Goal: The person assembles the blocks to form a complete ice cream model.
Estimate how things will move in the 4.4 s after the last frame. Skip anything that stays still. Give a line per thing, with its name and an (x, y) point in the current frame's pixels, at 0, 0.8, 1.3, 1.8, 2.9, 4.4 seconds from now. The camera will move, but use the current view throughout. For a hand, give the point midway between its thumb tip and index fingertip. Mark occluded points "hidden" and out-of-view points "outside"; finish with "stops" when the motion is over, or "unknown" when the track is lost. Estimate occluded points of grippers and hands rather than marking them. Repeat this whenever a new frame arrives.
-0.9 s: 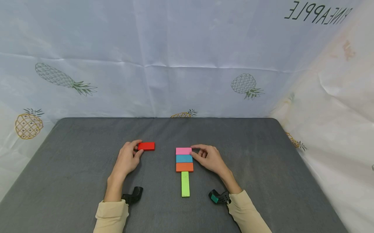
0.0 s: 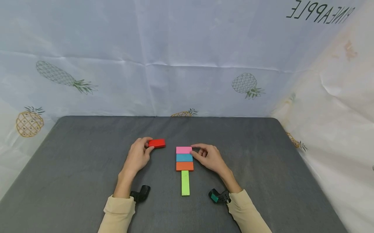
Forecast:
red rectangular block: (157, 143) (172, 141) (174, 143) (174, 143) (180, 143) hidden
left hand: (151, 144) (168, 142) (168, 143) (168, 143) (171, 143) unknown

